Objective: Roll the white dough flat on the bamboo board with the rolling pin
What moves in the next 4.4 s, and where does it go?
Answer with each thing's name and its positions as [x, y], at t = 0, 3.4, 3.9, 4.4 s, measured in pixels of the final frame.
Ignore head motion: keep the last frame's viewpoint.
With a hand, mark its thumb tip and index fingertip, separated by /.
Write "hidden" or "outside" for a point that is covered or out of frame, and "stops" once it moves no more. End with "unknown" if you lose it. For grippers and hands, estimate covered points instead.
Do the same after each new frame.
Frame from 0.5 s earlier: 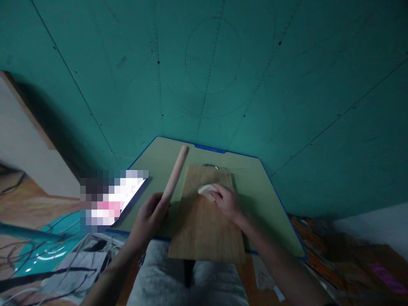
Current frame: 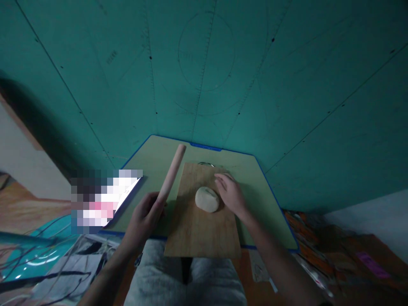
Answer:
wooden rolling pin: [169, 182] hidden hidden [187, 201]
left hand: [168, 198]/[165, 200] outside outside/[12, 202] [166, 205]/[170, 187]

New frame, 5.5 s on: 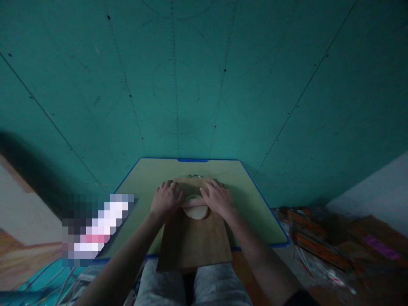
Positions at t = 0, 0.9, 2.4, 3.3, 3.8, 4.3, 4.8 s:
wooden rolling pin: [193, 202] [194, 206] [197, 190] [200, 211] [185, 204] [187, 201] [199, 211]
left hand: [181, 190]/[179, 186] [191, 207]/[181, 193] [197, 199]/[193, 193] [198, 226]/[193, 208] [185, 211]/[180, 198] unknown
right hand: [201, 188]/[203, 185] [203, 188]/[202, 189] [207, 175]/[207, 177] [208, 188]/[206, 190] [181, 181]/[181, 182] [193, 190]/[195, 181] [210, 221]/[212, 205]

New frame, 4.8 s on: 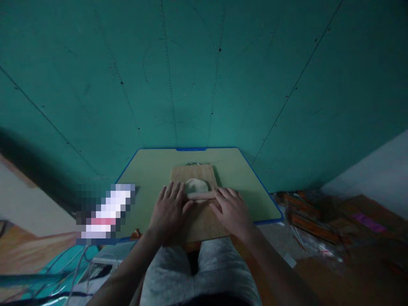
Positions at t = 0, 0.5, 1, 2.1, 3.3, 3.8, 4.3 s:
wooden rolling pin: [200, 196] [202, 187] [196, 178] [200, 196] [202, 197] [206, 188] [202, 184]
left hand: [192, 202]/[185, 186] [193, 175]/[193, 171] [187, 168]/[183, 168] [215, 221]/[203, 198] [202, 207]/[193, 191] [198, 171]/[195, 170] [194, 160]/[195, 164]
right hand: [210, 204]/[211, 190] [208, 188]/[215, 175] [206, 166]/[209, 166] [194, 174]/[194, 165] [210, 186]/[207, 178] [214, 189]/[216, 179] unknown

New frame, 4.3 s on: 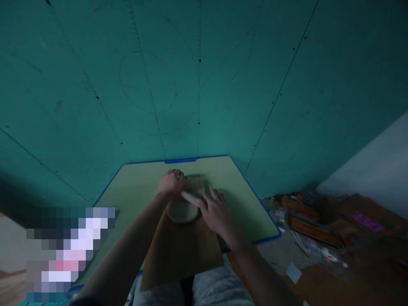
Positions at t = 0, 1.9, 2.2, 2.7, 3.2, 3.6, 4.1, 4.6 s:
wooden rolling pin: [192, 199] [176, 192] [180, 198] [176, 221] [176, 227] [184, 221] [184, 201] [184, 201]
left hand: [182, 173]/[183, 177] [167, 182]/[168, 178] [170, 188]/[170, 187] [161, 228]/[160, 224] [167, 234]/[163, 233] [177, 213]/[170, 208] [169, 183]/[169, 185] [167, 187]/[165, 188]

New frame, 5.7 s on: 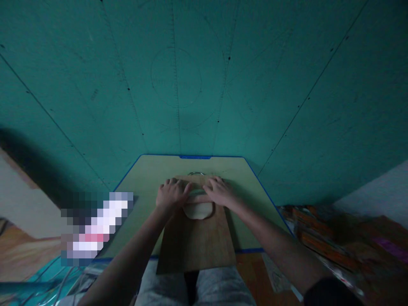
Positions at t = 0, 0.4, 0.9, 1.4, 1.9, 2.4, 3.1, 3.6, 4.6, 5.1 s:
wooden rolling pin: [196, 199] [196, 193] [196, 201] [195, 205] [195, 194] [196, 207] [196, 212] [196, 195] [197, 199] [196, 195]
left hand: [189, 186]/[184, 185] [186, 174]/[183, 175] [185, 191]/[181, 191] [186, 199]/[182, 190] [186, 181]/[181, 181] [186, 206]/[182, 194] [190, 228]/[182, 204] [191, 182]/[182, 176] [194, 200]/[186, 189] [193, 191]/[185, 184]
right hand: [203, 185]/[206, 181] [207, 173]/[209, 174] [208, 191]/[209, 185] [208, 196]/[208, 187] [206, 181]/[207, 178] [208, 204]/[206, 191] [213, 222]/[210, 202] [203, 177]/[204, 175] [208, 184]/[206, 184] [206, 178]/[206, 180]

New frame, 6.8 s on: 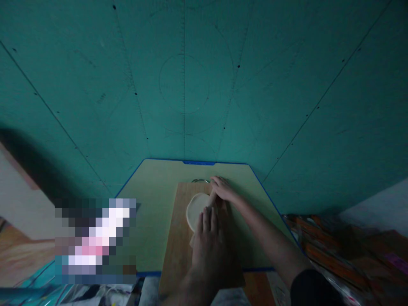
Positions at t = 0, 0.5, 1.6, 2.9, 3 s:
wooden rolling pin: [208, 209] [191, 208] [220, 211] [196, 233] [198, 232]
left hand: [228, 237]/[224, 211] [197, 228]/[192, 204] [250, 234]/[242, 220] [184, 256]/[190, 241] [178, 246]/[184, 233]
right hand: [213, 181]/[209, 180] [180, 177]/[179, 179] [211, 181]/[206, 181] [161, 192]/[154, 196] [165, 194]/[158, 196]

